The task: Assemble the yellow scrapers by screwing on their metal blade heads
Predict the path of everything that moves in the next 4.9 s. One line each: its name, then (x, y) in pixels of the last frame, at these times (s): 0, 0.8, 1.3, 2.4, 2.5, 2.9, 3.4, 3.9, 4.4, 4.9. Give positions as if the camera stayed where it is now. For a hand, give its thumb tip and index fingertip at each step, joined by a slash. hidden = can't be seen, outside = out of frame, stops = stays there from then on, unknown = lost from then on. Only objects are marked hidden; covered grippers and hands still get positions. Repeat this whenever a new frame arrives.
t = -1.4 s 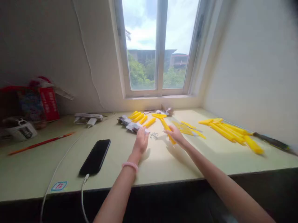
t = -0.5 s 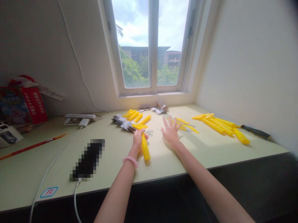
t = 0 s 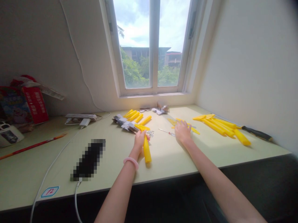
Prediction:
yellow scraper handle: (147, 147) (144, 148) (141, 148) (142, 149) (142, 149) (142, 150) (144, 151) (153, 149) (151, 152) (152, 153)
metal scraper blade: hidden (190, 127) (190, 129) (193, 128) (193, 128) (191, 124) (184, 124) (164, 126) (160, 127) (156, 125)
left hand: (146, 130)/(146, 132) (148, 132)/(146, 134) (147, 132)/(146, 136) (149, 131)/(147, 135) (149, 131)/(147, 135) (148, 132)/(147, 136) (149, 134)/(148, 136) (155, 132)/(156, 134) (154, 134)/(154, 134) (154, 132)/(153, 133)
right hand: (177, 126)/(176, 123) (189, 130)/(191, 131) (191, 130)/(194, 132) unknown

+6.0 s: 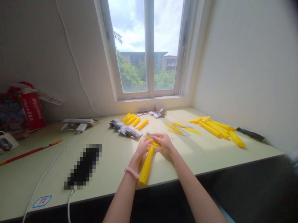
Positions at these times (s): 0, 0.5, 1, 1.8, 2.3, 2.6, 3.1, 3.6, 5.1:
yellow scraper handle: (148, 162) (147, 165) (144, 161) (148, 162) (156, 162) (158, 162) stops
left hand: (155, 141)/(155, 138) (153, 138)/(152, 140) (142, 135)/(143, 138) (141, 136)/(141, 139) (143, 138)/(146, 139) (143, 140)/(146, 140) (144, 139)/(146, 139) (144, 140)/(146, 140) (144, 141)/(146, 142)
right hand: (152, 137)/(151, 136) (151, 139)/(151, 140) (153, 138)/(152, 141) (153, 137)/(153, 138) (156, 138)/(158, 140) (157, 138)/(158, 141) (157, 138)/(159, 141) (159, 134)/(159, 135) (184, 122)/(185, 124)

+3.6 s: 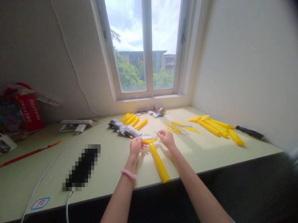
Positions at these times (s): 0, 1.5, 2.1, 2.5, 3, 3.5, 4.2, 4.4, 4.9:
yellow clamp plate: hidden (178, 125) (157, 127) (149, 137) (147, 137) stops
right hand: (158, 133)/(158, 134) (183, 120)/(184, 123) (157, 131)/(154, 130) (153, 138)/(152, 137) (151, 139)/(151, 138) (152, 140)/(149, 137) (152, 138)/(152, 139) stops

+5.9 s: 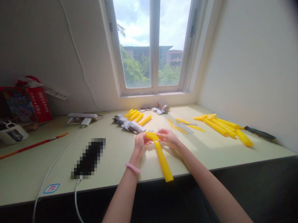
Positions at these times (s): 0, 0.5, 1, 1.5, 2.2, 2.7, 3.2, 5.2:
yellow scraper handle: (162, 159) (163, 158) (163, 157) (154, 158) (149, 159) (148, 154) stops
yellow clamp plate: (152, 135) (152, 135) (154, 134) (150, 133) (149, 134) (141, 132) (141, 133) (143, 133)
left hand: (148, 135)/(152, 135) (147, 132)/(151, 134) (150, 132)/(153, 134) (154, 135)/(155, 135) (154, 137)/(155, 137) (143, 132)/(143, 133) (142, 132)/(142, 133) (146, 132)/(145, 133)

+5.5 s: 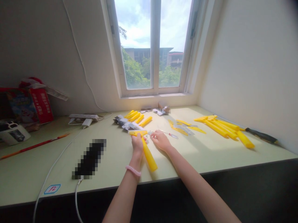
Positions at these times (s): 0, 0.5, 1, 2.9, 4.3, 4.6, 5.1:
yellow scraper handle: (148, 152) (148, 155) (148, 160) (148, 163) (148, 162) (149, 158) (150, 151)
metal scraper blade: (137, 131) (143, 132) (153, 135) hidden (150, 132) stops
yellow clamp plate: (138, 133) (143, 134) (152, 137) (153, 139) (153, 136) stops
left hand: (141, 133)/(140, 133) (144, 134)/(144, 134) (154, 137)/(155, 136) (156, 138)/(156, 136) (153, 143)/(154, 136) (154, 146)/(155, 137) (152, 147)/(157, 136)
right hand: (153, 137)/(150, 138) (154, 137)/(152, 139) (153, 133)/(153, 133) (151, 136)/(152, 137) (155, 136)/(156, 138) (155, 136)/(156, 138) (155, 136)/(156, 135)

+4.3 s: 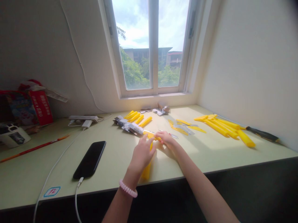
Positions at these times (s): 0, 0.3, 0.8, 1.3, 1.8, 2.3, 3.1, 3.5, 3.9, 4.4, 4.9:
yellow scraper handle: (148, 162) (149, 159) (150, 152) (149, 150) (139, 149) (140, 143) (138, 145) stops
metal scraper blade: (149, 133) (149, 131) (149, 131) (149, 132) (136, 127) hidden hidden hidden hidden hidden hidden
yellow clamp plate: (153, 136) (152, 135) (151, 135) (151, 136) (138, 128) (141, 124) (144, 127) (147, 130) stops
left hand: (153, 143)/(154, 136) (154, 146)/(155, 137) (152, 147)/(156, 137) (151, 148)/(156, 136) (141, 137)/(142, 128) (141, 129)/(138, 123) (142, 132)/(142, 126) (147, 134)/(146, 128) (147, 135)/(148, 130) (146, 135)/(146, 130) (144, 134)/(143, 129)
right hand: (155, 137)/(156, 139) (155, 137)/(156, 138) (155, 136)/(156, 136) (154, 135)/(156, 137) (157, 131)/(154, 133) (153, 134)/(152, 135) (155, 130)/(154, 133) (155, 132)/(154, 134) (155, 133)/(154, 135) (157, 129)/(156, 131) (172, 133)/(172, 134)

